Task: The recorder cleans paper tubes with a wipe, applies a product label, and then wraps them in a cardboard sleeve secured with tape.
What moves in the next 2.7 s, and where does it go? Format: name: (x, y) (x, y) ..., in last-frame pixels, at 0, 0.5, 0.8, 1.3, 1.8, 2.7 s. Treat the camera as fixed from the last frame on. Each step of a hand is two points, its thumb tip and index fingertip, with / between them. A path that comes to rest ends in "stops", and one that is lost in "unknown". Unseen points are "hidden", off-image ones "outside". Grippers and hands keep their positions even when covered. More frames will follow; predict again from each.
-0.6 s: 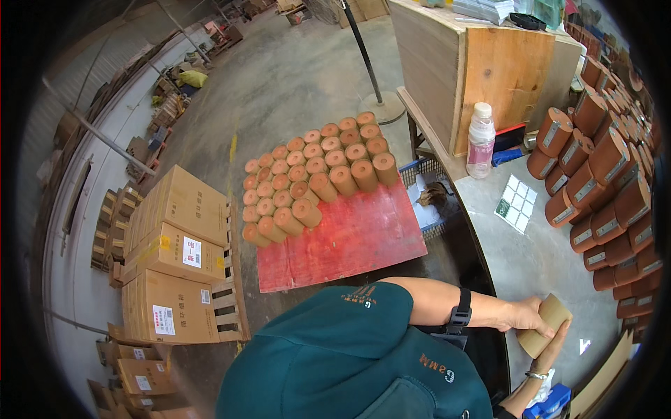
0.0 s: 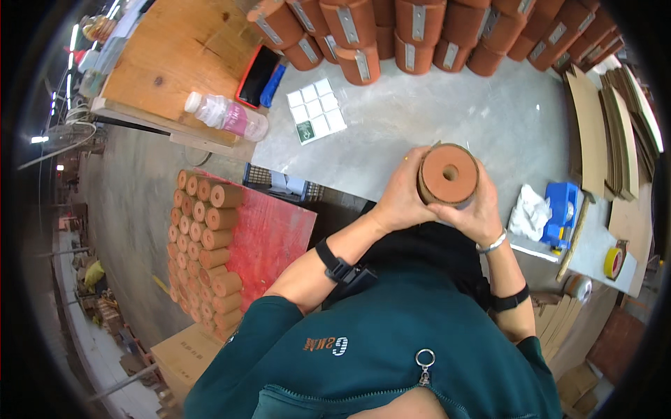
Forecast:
paper tube in cardboard sleeve: (449, 176) (457, 193) (463, 206) (511, 204) (574, 194) (571, 198)
left hand: (451, 208)/(436, 148) (445, 208)/(459, 162) (457, 207)/(476, 208) (521, 225)/(509, 190) (580, 197)/(572, 190) (577, 210)/(569, 191)
right hand: (432, 204)/(458, 155) (477, 198)/(473, 164) (478, 223)/(475, 181) (500, 234)/(540, 196) (566, 231)/(560, 233) (547, 246)/(539, 254)

